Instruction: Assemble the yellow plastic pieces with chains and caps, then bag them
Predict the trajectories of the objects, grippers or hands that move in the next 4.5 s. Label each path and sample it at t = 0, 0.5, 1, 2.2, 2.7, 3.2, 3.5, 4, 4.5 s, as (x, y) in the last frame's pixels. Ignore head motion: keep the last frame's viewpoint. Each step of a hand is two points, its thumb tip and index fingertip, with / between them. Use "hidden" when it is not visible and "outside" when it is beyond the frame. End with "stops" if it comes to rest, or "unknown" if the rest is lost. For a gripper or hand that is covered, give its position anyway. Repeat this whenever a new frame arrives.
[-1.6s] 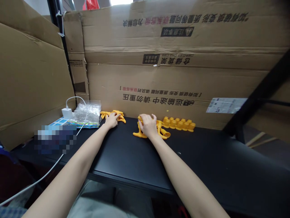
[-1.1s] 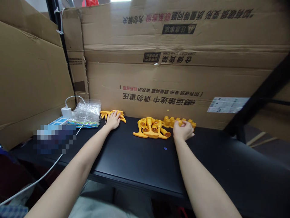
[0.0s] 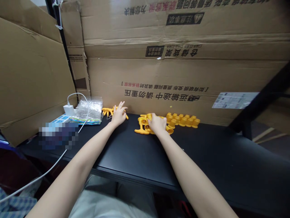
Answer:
yellow T-shaped corkscrew handle: hidden (140, 122) (124, 114) (125, 115) (117, 108) (108, 105) (112, 104) (118, 108) (121, 109)
yellow flared plastic cap: (150, 117) (143, 108) (135, 116) (149, 113) (192, 123) (188, 124) (185, 125) (182, 125) (179, 125)
left hand: (124, 112)/(128, 110) (134, 120)/(135, 111) (122, 115)/(125, 111) (125, 117)/(125, 113) (118, 114)/(121, 109) (114, 111)/(114, 106) (113, 112)/(116, 107) (118, 115)/(122, 111) (121, 116)/(124, 111)
right hand: (149, 119)/(151, 118) (140, 114)/(144, 104) (133, 118)/(132, 115) (147, 112)/(147, 110) (188, 121)/(191, 121) unknown

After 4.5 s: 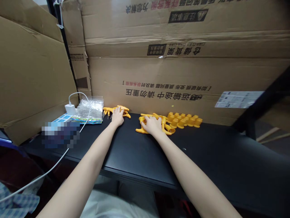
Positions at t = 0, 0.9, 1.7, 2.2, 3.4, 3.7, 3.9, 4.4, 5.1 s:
yellow T-shaped corkscrew handle: hidden (126, 108) (126, 114) (114, 108) (114, 110) hidden hidden hidden hidden
yellow flared plastic cap: (145, 122) (138, 111) (138, 115) (147, 114) (199, 122) (193, 123) (190, 124) (187, 125) (187, 125)
yellow T-shaped corkscrew handle: (142, 130) (142, 130) (142, 130) (142, 130) (142, 130) (142, 130) (142, 130) (142, 130) (130, 115)
left hand: (122, 115)/(125, 110) (129, 115)/(129, 103) (126, 116)/(127, 111) (116, 112)/(118, 109) (122, 116)/(121, 110) (122, 116)/(121, 111) (122, 116)/(121, 112) (122, 116)/(122, 113) (131, 119)/(131, 111)
right hand: (143, 121)/(144, 119) (142, 114)/(138, 107) (138, 117)/(137, 113) (146, 116)/(145, 112) (194, 119)/(194, 120) unknown

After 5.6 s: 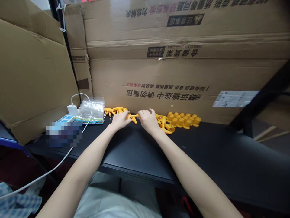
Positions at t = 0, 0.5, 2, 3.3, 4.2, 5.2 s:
yellow T-shaped corkscrew handle: (130, 116) (130, 117) (116, 108) hidden hidden hidden
yellow flared plastic cap: (141, 116) (141, 118) hidden (192, 125) stops
yellow T-shaped corkscrew handle: hidden hidden hidden (143, 118) (138, 110) (126, 118)
yellow flared plastic cap: hidden hidden hidden (148, 123) (148, 114) (138, 118)
left hand: (130, 119)/(130, 114) (130, 120)/(129, 115) (123, 114)/(119, 106) (126, 116)/(128, 113) (135, 117)/(137, 107) (126, 120)/(126, 115)

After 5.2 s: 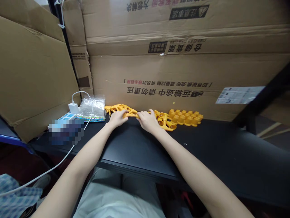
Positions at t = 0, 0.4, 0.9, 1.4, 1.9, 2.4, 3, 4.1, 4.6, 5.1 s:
yellow T-shaped corkscrew handle: (127, 115) (114, 106) (123, 103) (125, 106) hidden hidden hidden hidden hidden hidden
yellow flared plastic cap: (139, 116) (151, 111) (152, 112) (153, 112) (186, 106) (205, 123) hidden (199, 122) stops
yellow T-shaped corkscrew handle: hidden hidden hidden hidden hidden hidden hidden (151, 103) (128, 111) (131, 113)
yellow flared plastic cap: hidden hidden hidden hidden hidden hidden hidden (159, 110) (140, 113) (143, 114)
left hand: (127, 117)/(127, 112) (118, 111)/(120, 107) (127, 114)/(127, 105) (133, 117)/(129, 108) (131, 114)/(129, 108) (131, 114)/(132, 111) (129, 113)/(131, 109) (131, 122)/(134, 117) (127, 113)/(129, 108) (131, 116)/(133, 110)
right hand: (139, 117)/(137, 114) (150, 113)/(148, 110) (151, 113)/(150, 111) (151, 113)/(149, 111) (181, 104)/(185, 102) (203, 122)/(206, 120) unknown

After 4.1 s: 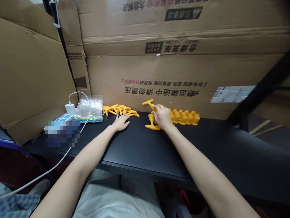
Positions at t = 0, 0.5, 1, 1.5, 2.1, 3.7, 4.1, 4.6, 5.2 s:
yellow T-shaped corkscrew handle: (149, 103) (126, 111) (129, 113) (130, 115) (129, 115) (113, 108) (116, 106) (119, 101) (125, 105)
yellow flared plastic cap: (156, 110) (138, 113) (141, 114) (141, 116) (141, 115) (177, 121) (176, 121) hidden hidden
left hand: (129, 122)/(131, 117) (124, 113)/(126, 108) (129, 116)/(130, 110) (130, 118)/(131, 112) (129, 118)/(131, 112) (117, 114)/(120, 110) (120, 113)/(120, 106) (124, 111)/(122, 103) (129, 112)/(128, 108)
right hand: (153, 112)/(152, 108) (142, 116)/(136, 114) (141, 115)/(138, 113) (141, 115)/(139, 115) (141, 116)/(139, 114) (174, 119)/(176, 119) (171, 120)/(174, 119) (158, 115)/(157, 114) (147, 122)/(146, 118)

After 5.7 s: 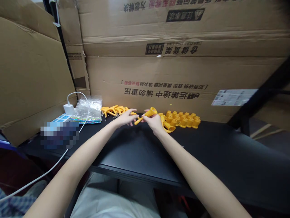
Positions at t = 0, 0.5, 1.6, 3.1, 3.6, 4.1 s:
yellow T-shaped corkscrew handle: (139, 120) (129, 113) (128, 115) (128, 117) (127, 115) (127, 115)
yellow flared plastic cap: (151, 112) (141, 114) (140, 117) (141, 119) (164, 109) (184, 127)
left hand: (138, 115)/(137, 111) (128, 117)/(129, 111) (127, 118)/(128, 111) (129, 121)/(130, 114) (128, 118)/(127, 114) (127, 118)/(126, 115)
right hand: (142, 116)/(143, 111) (139, 113)/(139, 114) (139, 120)/(138, 114) (140, 121)/(138, 119) (160, 109)/(162, 109) (183, 121)/(183, 122)

